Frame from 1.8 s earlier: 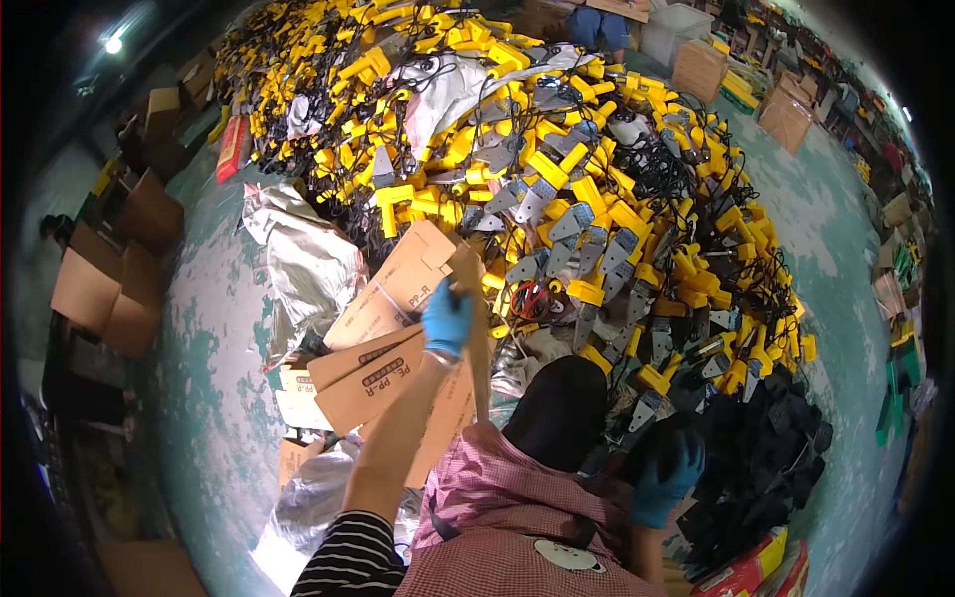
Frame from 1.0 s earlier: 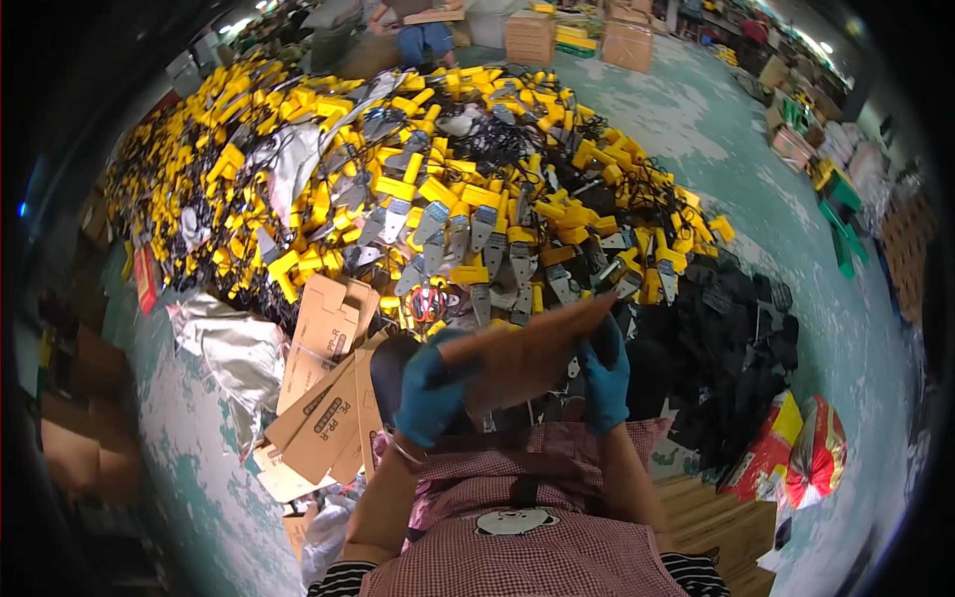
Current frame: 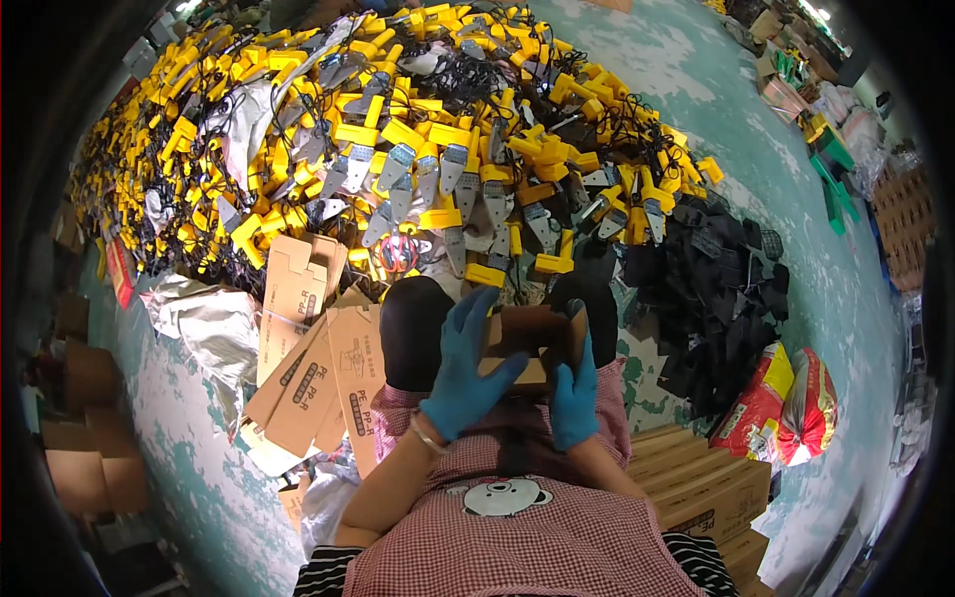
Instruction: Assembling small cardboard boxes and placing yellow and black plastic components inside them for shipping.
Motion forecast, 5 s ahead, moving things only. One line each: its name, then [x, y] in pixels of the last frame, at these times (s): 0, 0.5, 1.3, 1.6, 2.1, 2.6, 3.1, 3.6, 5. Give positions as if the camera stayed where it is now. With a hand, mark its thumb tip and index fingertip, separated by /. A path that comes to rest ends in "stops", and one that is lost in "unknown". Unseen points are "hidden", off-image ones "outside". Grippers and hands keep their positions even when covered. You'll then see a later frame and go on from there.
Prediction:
brown PP-R cardboard box: [530, 346] [507, 367] [514, 388] [530, 382] [517, 378] [553, 340] [441, 272] [545, 374] [495, 349]
bunch of flat cardboard box blanks: [321, 382] [321, 382] [321, 382] [325, 380] [377, 377] [329, 322] [312, 344] stops
left hand: [507, 348]/[482, 292] [501, 401]/[497, 344] [495, 425]/[472, 337] [339, 367]/[302, 362] [380, 406]/[349, 398] [331, 410]/[323, 387] [403, 325]/[394, 269] [457, 421]/[466, 314] [453, 478]/[462, 390]
right hand: [556, 362]/[578, 309] [555, 365]/[552, 327] [546, 384]/[539, 334] [608, 352]/[588, 333] [570, 366]/[576, 320] [614, 383]/[641, 313] [414, 466]/[379, 451] [430, 496]/[409, 486] [710, 308]/[699, 276]

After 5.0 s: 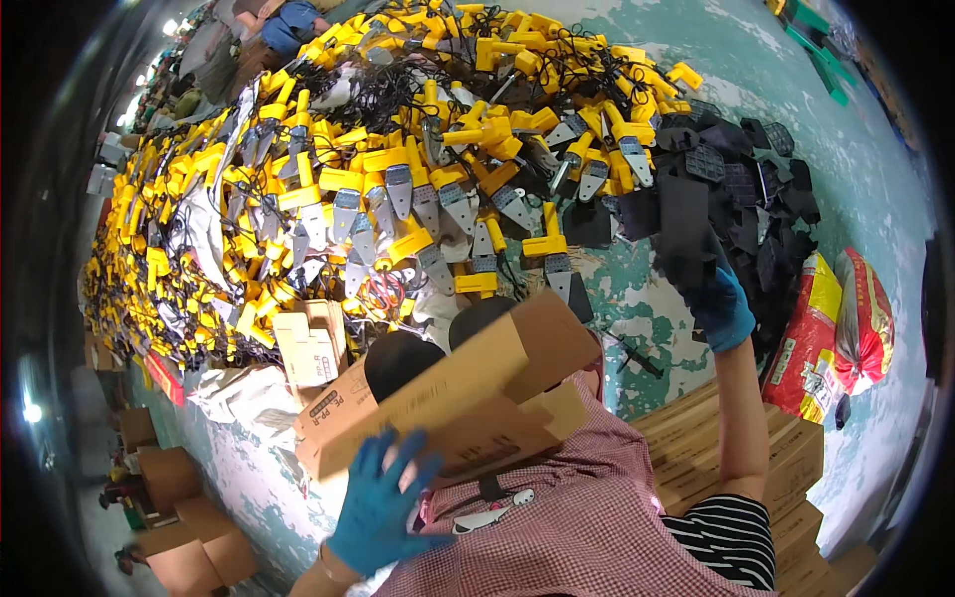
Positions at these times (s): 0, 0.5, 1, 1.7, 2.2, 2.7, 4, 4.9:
brown PP-R cardboard box: [463, 400] [447, 378] [447, 387] [452, 374] [478, 385] [482, 403] [463, 364] [456, 372]
black flat stand plate: [685, 227] [538, 297] hidden hidden hidden hidden hidden hidden
yellow and grey pipe welding tool: hidden hidden hidden [567, 156] [724, 284] [690, 301] hidden hidden
left hand: [448, 528]/[432, 454] [436, 442]/[409, 374] [458, 465]/[414, 393] [471, 454]/[423, 382] [470, 455]/[428, 377] [479, 478]/[439, 403] [488, 429]/[519, 377] [459, 405]/[399, 346]
right hand: [717, 269]/[699, 226] [586, 314]/[573, 266] [495, 184]/[487, 170] [554, 137]/[546, 124] [798, 231]/[796, 206] [791, 248]/[785, 222] [612, 329]/[592, 334] [482, 394]/[485, 389]

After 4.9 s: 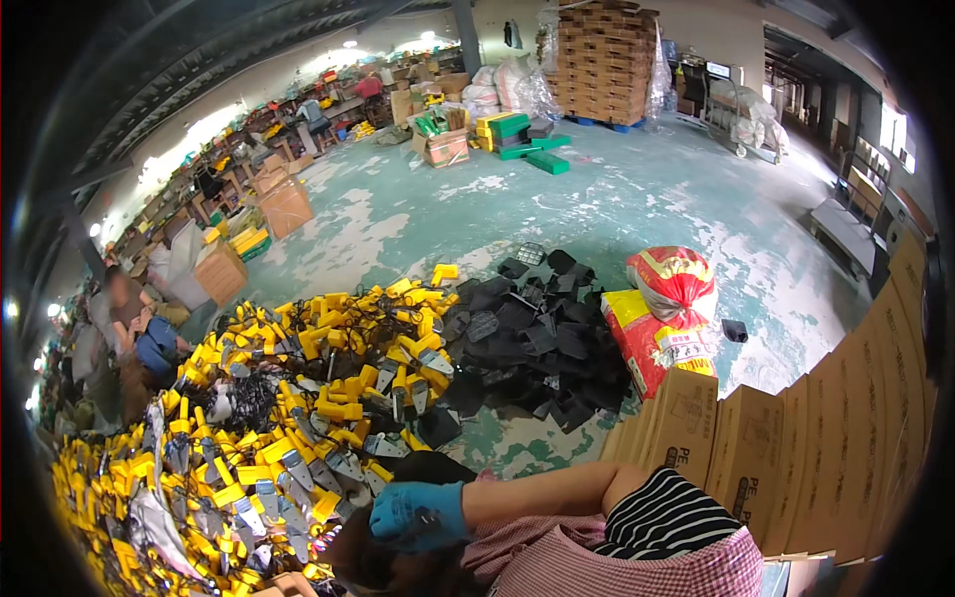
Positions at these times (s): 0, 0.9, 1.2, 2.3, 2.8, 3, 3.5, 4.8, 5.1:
brown PP-R cardboard box: [391, 555] [393, 543] [383, 536] [391, 539] [370, 542] [373, 541] [373, 541] [375, 559] [375, 562]
small clear bag of parts: hidden hidden hidden hidden outside outside [386, 540] hidden hidden
left hand: [397, 564]/[337, 545] [408, 548]/[398, 552] [411, 543]/[416, 537] outside outside outside [305, 583]/[290, 566] [383, 585]/[353, 568] [403, 593]/[375, 585]
right hand: [397, 541]/[396, 536] [421, 533]/[390, 523] [416, 522]/[389, 505] [416, 507]/[403, 510] [397, 489]/[371, 490] [411, 477]/[382, 481] [435, 484]/[411, 473] [404, 538]/[368, 535] [413, 553]/[373, 541]

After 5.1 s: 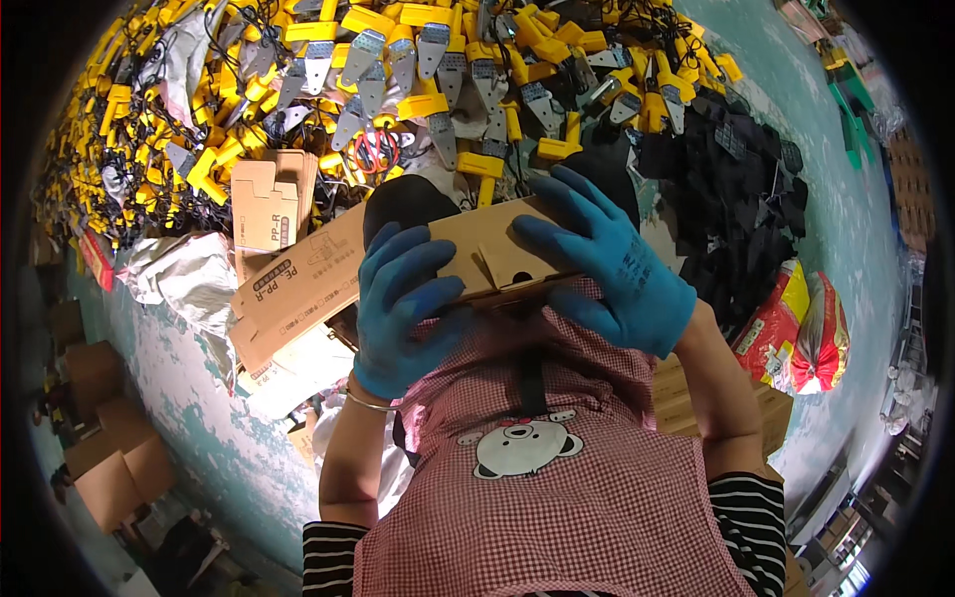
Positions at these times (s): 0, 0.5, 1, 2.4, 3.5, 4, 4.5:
brown PP-R cardboard box: [495, 254] [522, 275] [544, 282] [549, 263] [742, 478] hidden hidden
bunch of flat cardboard box blanks: [300, 287] [300, 287] [300, 287] [300, 287] [300, 287] [298, 284] [313, 320]
left hand: [465, 311]/[457, 285] [492, 325]/[490, 288] [494, 247]/[508, 231] [519, 325]/[552, 262] [531, 169]/[530, 92] [362, 240]/[343, 217] [324, 253]/[306, 234]
right hand: [557, 292]/[529, 225] [569, 332]/[556, 327] [551, 332]/[550, 326] [544, 311]/[553, 310] [813, 483]/[810, 498] [805, 332]/[818, 322] [648, 189]/[648, 164]

